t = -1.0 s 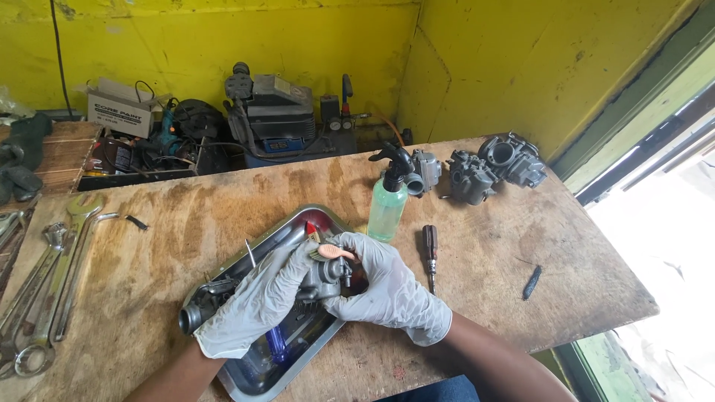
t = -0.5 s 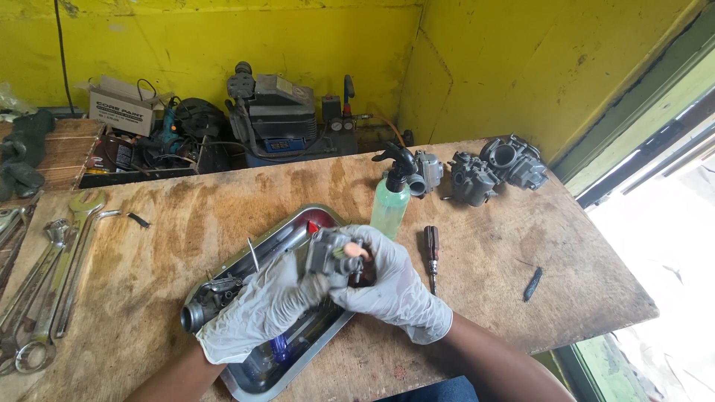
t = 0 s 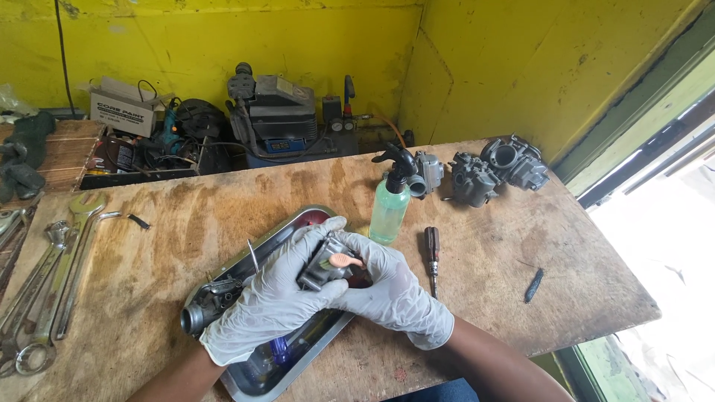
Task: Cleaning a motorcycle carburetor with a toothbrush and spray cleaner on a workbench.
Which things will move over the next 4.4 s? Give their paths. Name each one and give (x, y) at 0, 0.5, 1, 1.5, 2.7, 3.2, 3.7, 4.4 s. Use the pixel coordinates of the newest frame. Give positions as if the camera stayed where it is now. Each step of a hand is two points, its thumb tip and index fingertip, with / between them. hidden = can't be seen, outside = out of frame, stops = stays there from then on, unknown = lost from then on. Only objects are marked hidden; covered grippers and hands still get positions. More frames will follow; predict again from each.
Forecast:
grey metal carburetor body: (324, 264) (320, 268) (310, 272) (305, 271) (296, 248) (305, 258) (311, 275) (309, 281)
peach toothbrush: (354, 261) (372, 239) (379, 249) (375, 253) (383, 250) (383, 256) (373, 264) (378, 251)
left hand: (342, 283)/(342, 220) (335, 290)/(342, 237) (335, 291)/(344, 269) (314, 264)/(325, 247) (290, 230)/(320, 224) (301, 235)/(302, 234) (296, 251)/(320, 247) (298, 253)/(326, 258)
right hand: (319, 293)/(317, 250) (379, 244)/(360, 244) (369, 249)/(371, 254) (362, 254)/(365, 259) (362, 258)/(371, 250) (361, 263)/(365, 254) (352, 267)/(381, 282) (361, 254)/(361, 254)

